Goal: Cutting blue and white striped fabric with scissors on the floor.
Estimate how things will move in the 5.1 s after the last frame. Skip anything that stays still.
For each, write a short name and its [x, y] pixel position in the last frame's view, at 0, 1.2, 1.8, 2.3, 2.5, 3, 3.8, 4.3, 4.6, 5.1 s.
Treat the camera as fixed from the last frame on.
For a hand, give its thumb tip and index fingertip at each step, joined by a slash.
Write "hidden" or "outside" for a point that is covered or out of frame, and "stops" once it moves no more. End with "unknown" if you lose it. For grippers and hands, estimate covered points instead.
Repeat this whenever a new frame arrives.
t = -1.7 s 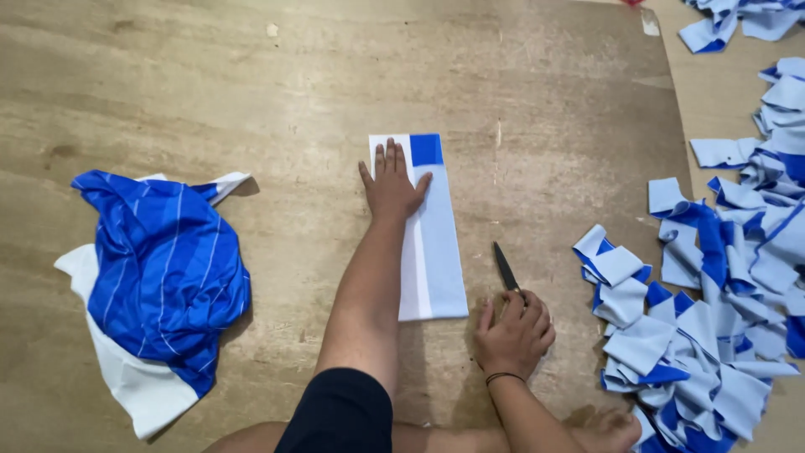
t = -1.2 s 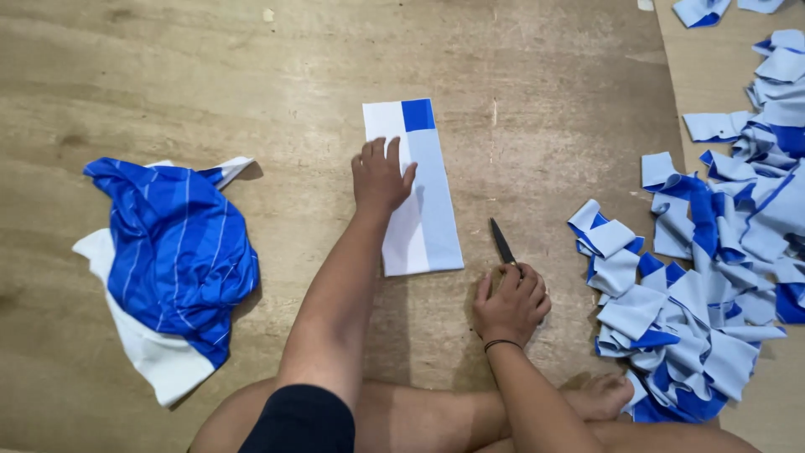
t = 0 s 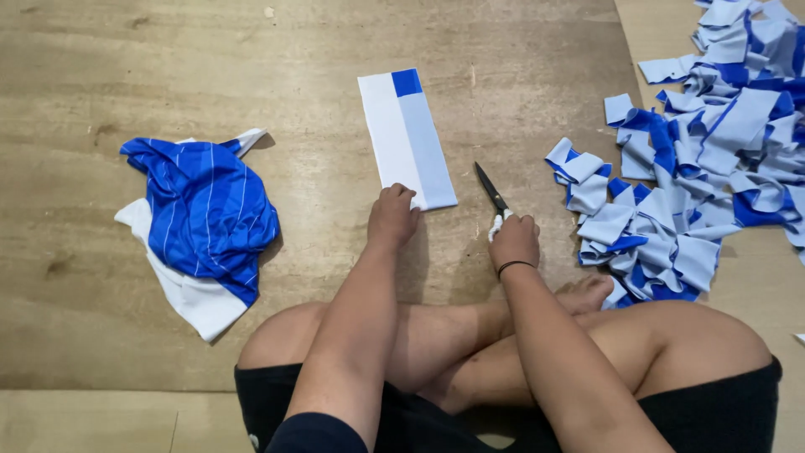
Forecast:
white-handled scissors: [501, 209] [467, 253] [447, 253] [441, 251] [439, 250] [435, 235] [432, 213] [424, 198] [418, 189] [414, 175]
white fabric strip: [389, 143] [389, 138] [392, 139] [390, 137] [389, 137] [386, 138] [384, 137] [373, 138] stops
left hand: [418, 211]/[413, 195] [423, 216]/[420, 199] [423, 219]/[418, 198] [423, 221]/[419, 198] [424, 221]/[419, 198] [424, 221]/[418, 197] [423, 225]/[419, 200] [417, 223]/[414, 200] [416, 228]/[414, 200] [418, 230]/[411, 196]
right hand: [498, 235]/[507, 229] [461, 279]/[468, 288] [438, 267]/[454, 291] [427, 267]/[445, 289] [424, 267]/[445, 291] [423, 253]/[444, 277] [419, 228]/[439, 249] [414, 211]/[429, 233] [410, 206]/[427, 221] [405, 190]/[422, 207]

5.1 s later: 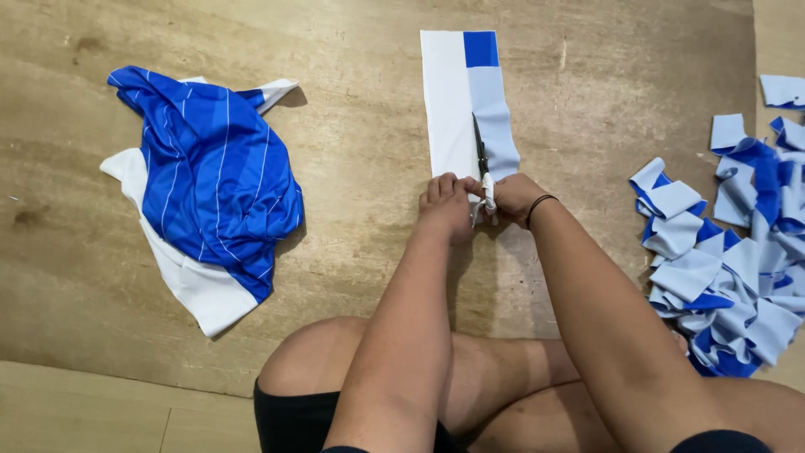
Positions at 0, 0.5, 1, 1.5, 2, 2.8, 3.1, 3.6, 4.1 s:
white-handled scissors: [483, 165] [470, 129] [454, 105] [444, 93] [435, 67] [427, 44] [438, 81] [557, 257] [735, 379]
white fabric strip: [450, 120] [445, 118] [445, 114] [441, 117] [439, 117] [435, 121] [432, 132] [462, 172] [482, 190]
light blue fabric strip with dark blue end: [492, 116] [490, 108] [491, 100] [486, 97] [481, 82] [483, 65] stops
left hand: [466, 223]/[462, 178] [462, 225]/[461, 179] [462, 214]/[458, 180] [462, 213]/[459, 182] [459, 216]/[454, 185] [459, 214]/[453, 181] [461, 230]/[457, 182] [516, 306]/[505, 276] [473, 254]/[469, 210]
right hand: [463, 177]/[478, 199] [459, 145]/[477, 173] [454, 128]/[475, 151] [448, 118]/[470, 139] [442, 97]/[465, 120] [430, 76]/[456, 99] [426, 136]/[462, 135] [517, 242]/[519, 237] [543, 276]/[566, 268]

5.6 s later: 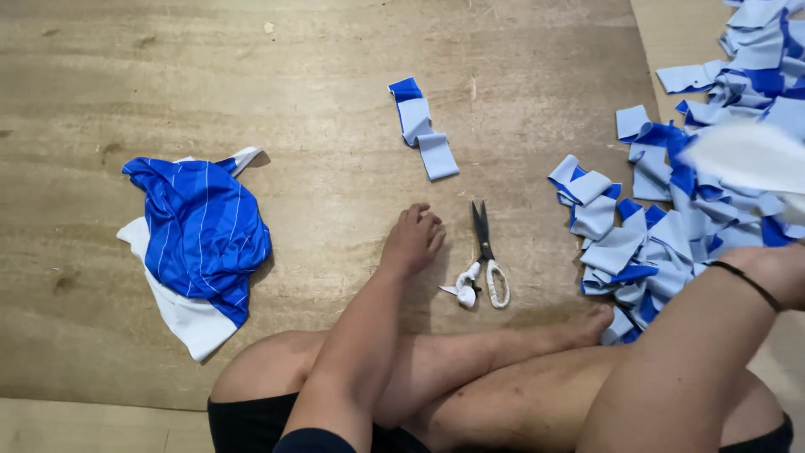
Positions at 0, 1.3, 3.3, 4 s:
white-handled scissors: [484, 252] [484, 252] [484, 252] [500, 259]
white fabric strip: [748, 157] [802, 383] stops
light blue fabric strip with dark blue end: [420, 128] [422, 149] hidden hidden
pile of blue fabric scraps: [694, 208] [694, 208] [667, 146] [740, 204]
left hand: [440, 237]/[437, 225] [440, 218]/[435, 196] [653, 165]/[618, 137] [434, 312]/[419, 272]
right hand: outside/[797, 209] [450, 235]/[456, 208] unknown

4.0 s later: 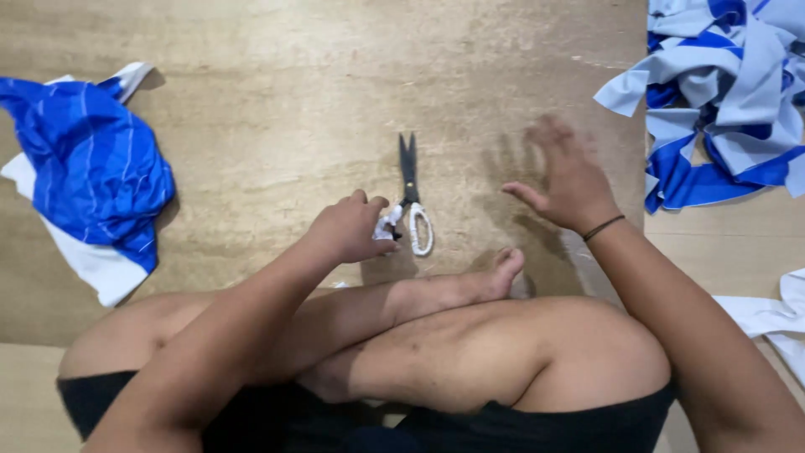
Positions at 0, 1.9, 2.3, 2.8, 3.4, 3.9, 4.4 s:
white-handled scissors: [410, 196] [250, 262] stops
large blue striped fabric with white border: [85, 176] [53, 149] [56, 199] [71, 244] [245, 184] [288, 177] [284, 184]
left hand: [395, 249]/[383, 205] [129, 74]/[179, 94] [104, 26]/[133, 17] [222, 193]/[151, 134] [366, 159]/[304, 128] [365, 176]/[344, 144] [308, 129]/[315, 147]
right hand: [509, 190]/[537, 135] [202, 132]/[213, 112] [278, 57]/outside [305, 113]/[395, 73] [495, 128]/[476, 81] [516, 70]/[501, 60] [499, 148]/[502, 136]

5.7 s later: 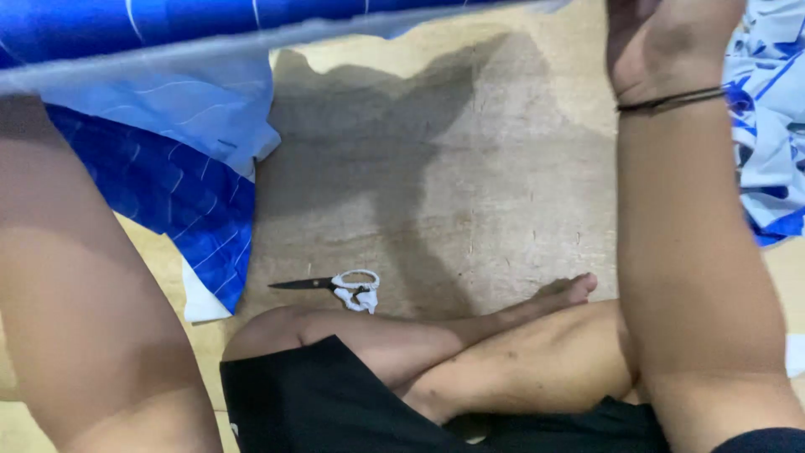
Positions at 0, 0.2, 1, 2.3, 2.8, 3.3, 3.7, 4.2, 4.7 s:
large blue striped fabric with white border: [176, 82] [242, 58] [263, 94] [278, 79] [274, 80] [283, 79] [281, 85] [289, 93] [277, 104]
right hand: outside [530, 18]/outside [460, 127]/[473, 112] [487, 164]/[486, 145] [497, 165]/[491, 161] [502, 162]/[494, 153] [494, 173]/[481, 152] [489, 199]/[483, 186] [520, 173]/[504, 169]

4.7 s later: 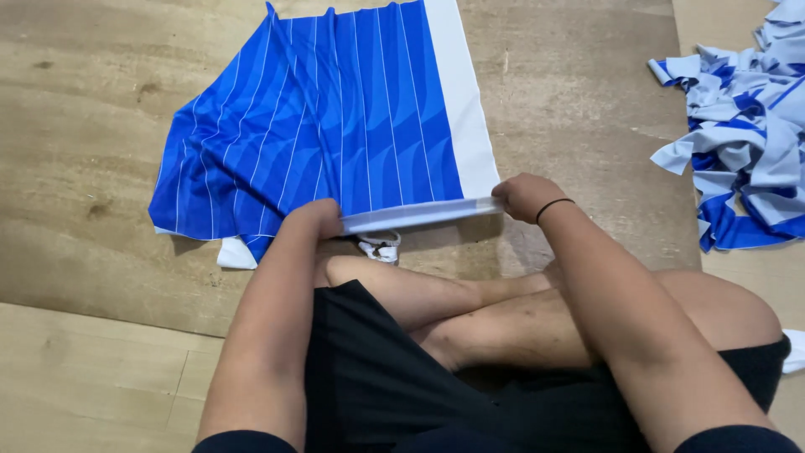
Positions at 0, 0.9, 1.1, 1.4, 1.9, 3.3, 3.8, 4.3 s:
left hand: [338, 229]/[339, 225] [333, 110]/[329, 110] [331, 110]/[328, 111] [327, 103]/[323, 101] [324, 76]/[321, 68] [402, 109]/[389, 66] [404, 111]/[389, 70] [393, 133]/[378, 122]
right hand: [510, 203]/[498, 201] [494, 104]/[491, 107] [488, 99]/[493, 102] [485, 91]/[491, 95] [486, 60]/[490, 63] [426, 82]/[463, 48] [425, 86]/[463, 52] [440, 96]/[467, 62]

